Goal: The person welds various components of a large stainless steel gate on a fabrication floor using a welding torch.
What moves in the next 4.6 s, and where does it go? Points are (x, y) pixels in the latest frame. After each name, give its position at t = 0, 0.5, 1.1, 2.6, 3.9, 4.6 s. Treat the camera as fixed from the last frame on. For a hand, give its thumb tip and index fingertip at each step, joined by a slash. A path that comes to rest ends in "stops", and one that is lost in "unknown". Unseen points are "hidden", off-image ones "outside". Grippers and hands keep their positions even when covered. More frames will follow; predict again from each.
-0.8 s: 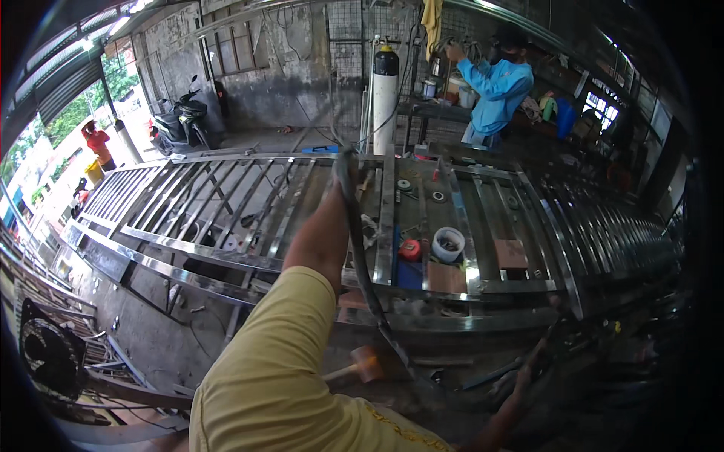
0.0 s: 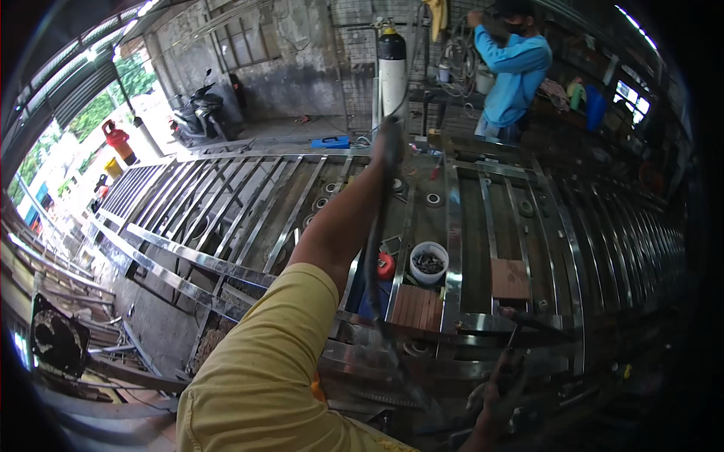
TIG welding torch: (510, 342) (466, 299) hidden (501, 374) (436, 331) (346, 347)
black sleeved welding cable: (373, 243) (340, 311) (382, 321) (395, 319) stops
left hand: (394, 124)/(400, 126) (350, 180)/(353, 179) (376, 190)/(374, 192) (305, 352)/(302, 340) (262, 324)/(262, 322) (262, 322)/(262, 321)
right hand: (488, 376)/(516, 350) (475, 355)/(498, 324) (468, 353)/(480, 322) (504, 388)/(524, 373) (441, 366)/(450, 329) (357, 366)/(363, 344)

